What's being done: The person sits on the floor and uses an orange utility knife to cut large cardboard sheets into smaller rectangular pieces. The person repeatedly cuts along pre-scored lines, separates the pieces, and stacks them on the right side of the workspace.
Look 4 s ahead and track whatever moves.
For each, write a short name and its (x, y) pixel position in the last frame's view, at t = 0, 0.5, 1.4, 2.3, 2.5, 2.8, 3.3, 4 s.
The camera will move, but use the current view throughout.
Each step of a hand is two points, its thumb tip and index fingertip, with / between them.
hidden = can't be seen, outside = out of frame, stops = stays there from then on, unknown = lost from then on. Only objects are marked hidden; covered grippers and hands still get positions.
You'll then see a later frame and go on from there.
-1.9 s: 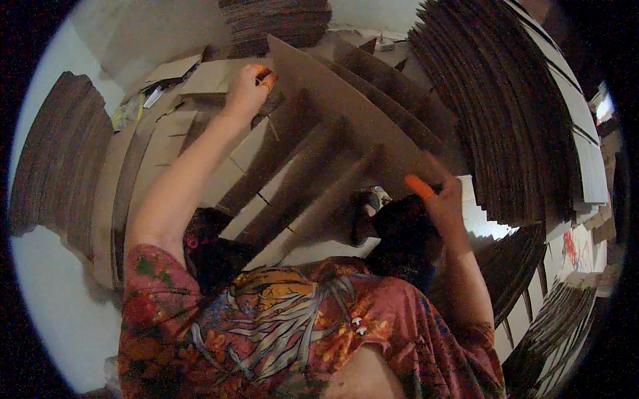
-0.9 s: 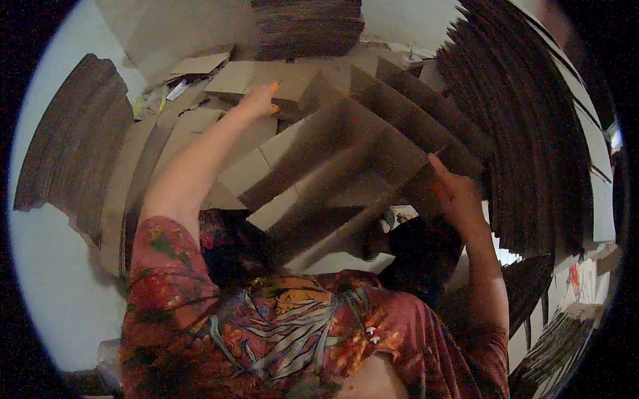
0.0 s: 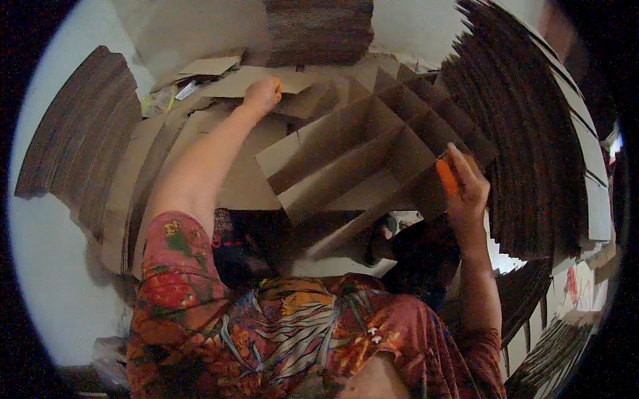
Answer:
cardboard divider grid: (379, 148) (374, 162) (374, 162) (398, 173) (399, 174) (392, 170) (386, 163) (378, 148)
short slotted cardboard strip: (258, 83) (289, 97) (390, 156) (397, 171) (396, 170) (389, 169) (391, 172) (374, 155)
left hand: (280, 96)/(277, 93) (303, 85)/(304, 77) (314, 88)/(311, 77) (340, 170)/(341, 164) (343, 170)/(346, 161) (350, 173)/(358, 157) (324, 141)/(327, 125) (277, 115)/(280, 107)
right hand: (441, 167)/(449, 144) (437, 152)/(422, 146) (438, 209)/(439, 198) (446, 217)/(441, 186) (437, 223)/(434, 191) (435, 218)/(431, 185) (436, 218)/(431, 187) (431, 193)/(427, 165)

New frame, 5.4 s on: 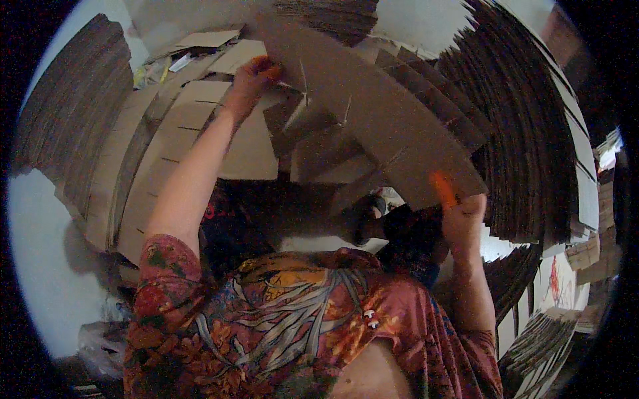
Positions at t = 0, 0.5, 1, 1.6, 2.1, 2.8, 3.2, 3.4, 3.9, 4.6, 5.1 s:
cardboard divider grid: (384, 130) (384, 130) (392, 131) (396, 134) (386, 148) (409, 170) hidden hidden (573, 113) (582, 131) (567, 119)
short slotted cardboard strip: (374, 115) (357, 145) (344, 144) (349, 156) (356, 192) hidden hidden hidden hidden hidden hidden
left hand: (281, 70)/(279, 64) (259, 106)/(258, 97) (307, 166)/(300, 153) (309, 170)/(305, 167) (305, 166)/(302, 147) (347, 221)/(353, 199) (331, 232)/(333, 225) (329, 231)/(331, 224) (327, 234)/(331, 230) (330, 240)/(334, 232) (310, 170)/(315, 160)
right hand: (433, 184)/(434, 170) (422, 189)/(437, 159) (417, 211)/(419, 177) (415, 213)/(415, 181) (433, 192)/(462, 166) (412, 187)/(423, 162) unknown

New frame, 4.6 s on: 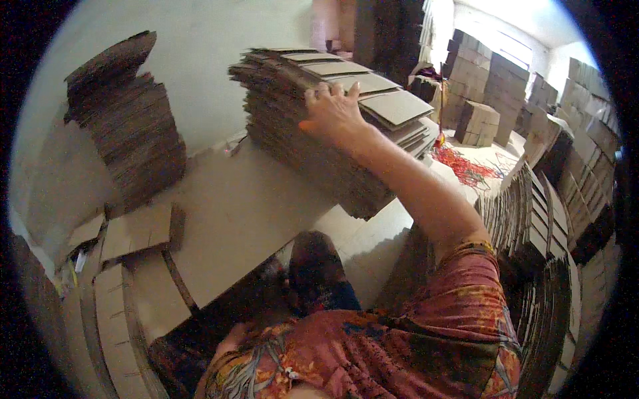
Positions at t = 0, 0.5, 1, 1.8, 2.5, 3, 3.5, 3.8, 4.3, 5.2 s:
short slotted cardboard strip: (138, 231) (138, 231) (138, 230) (209, 252) (191, 252) (190, 258) (183, 263) (193, 258) (174, 249) (169, 251)
long slotted cardboard strip: (118, 334) (118, 334) (118, 334) (118, 334) (124, 343) (207, 319) (206, 324) (215, 328) (213, 337) (213, 336)
long slotted cardboard strip: hidden hidden hidden hidden hidden (121, 309) (114, 331) (122, 337) (178, 325) (177, 323)
long slotted cardboard strip: hidden hidden hidden hidden hidden hidden hidden hidden (113, 311) (138, 332)
left hand: (261, 328)/(260, 321) (209, 294)/(207, 285) (161, 242)/(161, 234) (196, 295)/(190, 287) (118, 295)/(117, 293) (214, 280)/(211, 263) (138, 305)/(124, 299) (125, 299)/(123, 301) (180, 275)/(179, 274) (135, 269)/(134, 269)
right hand: (303, 128)/(311, 93) (257, 282)/(255, 274) (260, 294)/(256, 288) (259, 270)/(258, 264) (262, 276)/(256, 270) (246, 261)/(249, 256) (218, 262)/(208, 239) (220, 256)/(222, 251) (227, 252)/(226, 248) (232, 252)/(214, 241)

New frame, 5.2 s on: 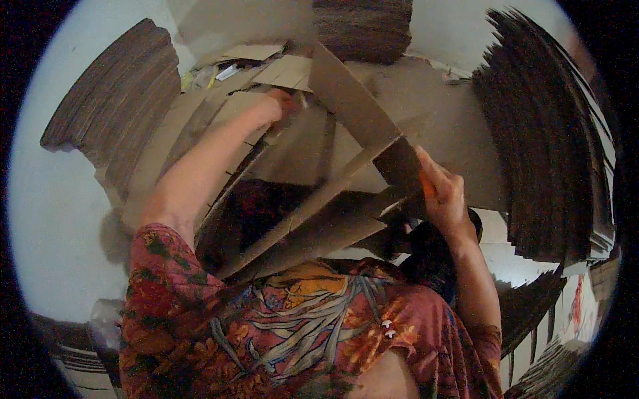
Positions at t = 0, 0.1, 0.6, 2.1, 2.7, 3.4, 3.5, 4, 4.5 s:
short slotted cardboard strip: (367, 118) (374, 129) (442, 131) hidden hidden hidden hidden hidden (472, 134)
long slotted cardboard strip: (334, 234) (340, 239) (374, 215) (400, 182) stops
long slotted cardboard strip: (319, 199) (328, 197) (375, 176) (422, 151) (422, 151) (422, 151) (422, 151) (422, 151) (404, 147)
long slotted cardboard strip: (245, 165) (280, 182) (355, 157) (409, 129) (393, 126) (383, 123) (382, 123) (416, 120) (416, 120)
short slotted cardboard strip: (285, 72) (285, 72) (285, 72) (511, 102) (498, 116) (492, 121) (491, 121) (471, 139) (456, 136)
left hand: (289, 107)/(288, 108) (323, 120)/(317, 122) (328, 111)/(323, 100) (355, 150)/(356, 146) (310, 141)/(313, 135) (301, 132)/(302, 128) (300, 132)/(302, 128) (358, 134)/(365, 109) (434, 179)/(434, 171)
right hand: (423, 173)/(418, 147) (423, 177)/(416, 153) (465, 149)/(459, 133) (520, 184)/(529, 160) (517, 165)/(518, 158) (511, 171)/(513, 165) (510, 172)/(514, 166) (490, 182)/(488, 178) (472, 185)/(475, 179)

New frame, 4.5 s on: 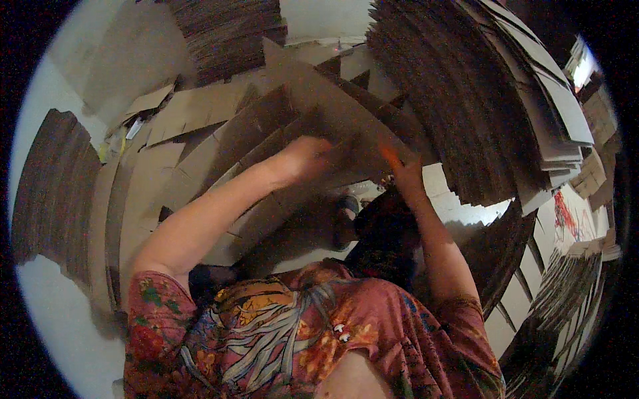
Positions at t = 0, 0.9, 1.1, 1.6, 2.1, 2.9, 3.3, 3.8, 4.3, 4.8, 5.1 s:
short slotted cardboard strip: (364, 100) (365, 96) (356, 95) (335, 86) (334, 86) (334, 86) (334, 86) (334, 86) (353, 97) (366, 99) (357, 87)
long slotted cardboard strip: (285, 209) (303, 218) (299, 211) (297, 211) (283, 220) (283, 220) (283, 220) (283, 220) (281, 230) (297, 220) (309, 206)
long slotted cardboard strip: (270, 155) (279, 180) (264, 181) (261, 172) (221, 178) (221, 178) (221, 178) (221, 178) (248, 206) (257, 187) (261, 174)
long slotted cardboard strip: (240, 135) (232, 146) (235, 152) (233, 155) (216, 164) (216, 164) (216, 164) (205, 171) (208, 170) (228, 182) (224, 159)
short slotted cardboard strip: (339, 112) (338, 139) (332, 133) (308, 114) (303, 111) (303, 111) (303, 111) (303, 111) (325, 123) (336, 123) (328, 106)
short slotted cardboard strip: (195, 110) (195, 110) (195, 110) (189, 114) (212, 78) (294, 105) (291, 133) (291, 131) (283, 141) (294, 160) (297, 132)
left hand: (329, 167)/(330, 157) (307, 140)/(298, 136) (248, 123)/(237, 117) (221, 125)/(217, 117) (218, 93)/(227, 77) (231, 77)/(225, 64) (238, 106)/(233, 101) (283, 160)/(272, 148) (277, 168)/(285, 145) (260, 147)/(257, 128) (213, 136)/(210, 125)
right hand: (382, 153)/(385, 145) (386, 171)/(371, 140) (379, 157)/(364, 129) (370, 137)/(361, 115) (341, 112)/(337, 101) (373, 155)/(374, 142) (358, 172)/(360, 161) (363, 182)/(368, 174) (373, 180)/(357, 146) (363, 186)/(342, 158) (376, 159)/(360, 130)

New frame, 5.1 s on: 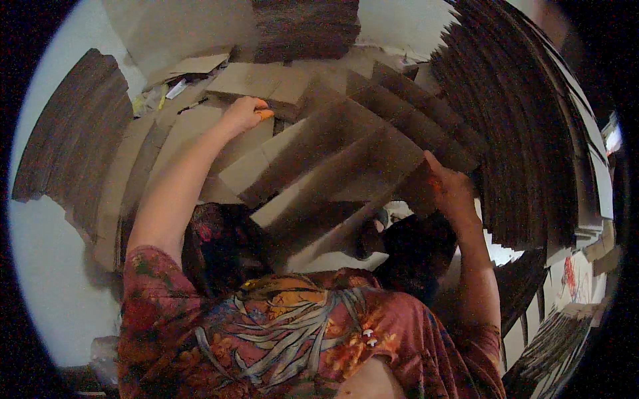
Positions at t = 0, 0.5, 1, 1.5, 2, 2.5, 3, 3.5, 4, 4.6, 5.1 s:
long slotted cardboard strip: (364, 214) (378, 191) (349, 204) (349, 204) (349, 204) (349, 204) (349, 204) (349, 204) (349, 204) (352, 219) (353, 227)
long slotted cardboard strip: (334, 175) (341, 151) (313, 167) (313, 167) (313, 167) (313, 167) (313, 167) (313, 167) (313, 167) (332, 180) (317, 178)
long slotted cardboard strip: (295, 148) (307, 124) (280, 133) (280, 133) (280, 133) (289, 137) (292, 143) (293, 140) (296, 142) (297, 138) (292, 139)
short slotted cardboard strip: (407, 122) (407, 108) hidden hidden hidden hidden hidden hidden hidden hidden hidden
short slotted cardboard strip: (379, 142) (387, 126) hidden hidden hidden hidden hidden hidden hidden hidden hidden
short slotted cardboard strip: (258, 82) (255, 81) (306, 68) (395, 91) (382, 116) (375, 119) (371, 142) (373, 143) (373, 145) (372, 150) (365, 156)
left hand: (268, 118)/(265, 105) (280, 107)/(278, 94) (303, 98)/(316, 78) (325, 183)/(335, 156) (244, 182)/(247, 176) (253, 187)/(255, 181) (257, 189)/(257, 182) (259, 190)/(251, 174) (250, 188)/(244, 175) (300, 199)/(295, 190) (277, 185)/(273, 175)
right hand: (433, 182)/(425, 152) (434, 173)/(430, 147) (425, 135)/(418, 120) (455, 161)/(451, 154) (441, 194)/(442, 187) (435, 197)/(436, 193) (424, 206)/(427, 203) (428, 194)/(441, 162) (429, 204)/(432, 172) (426, 216)/(425, 185) (431, 218)/(430, 187)

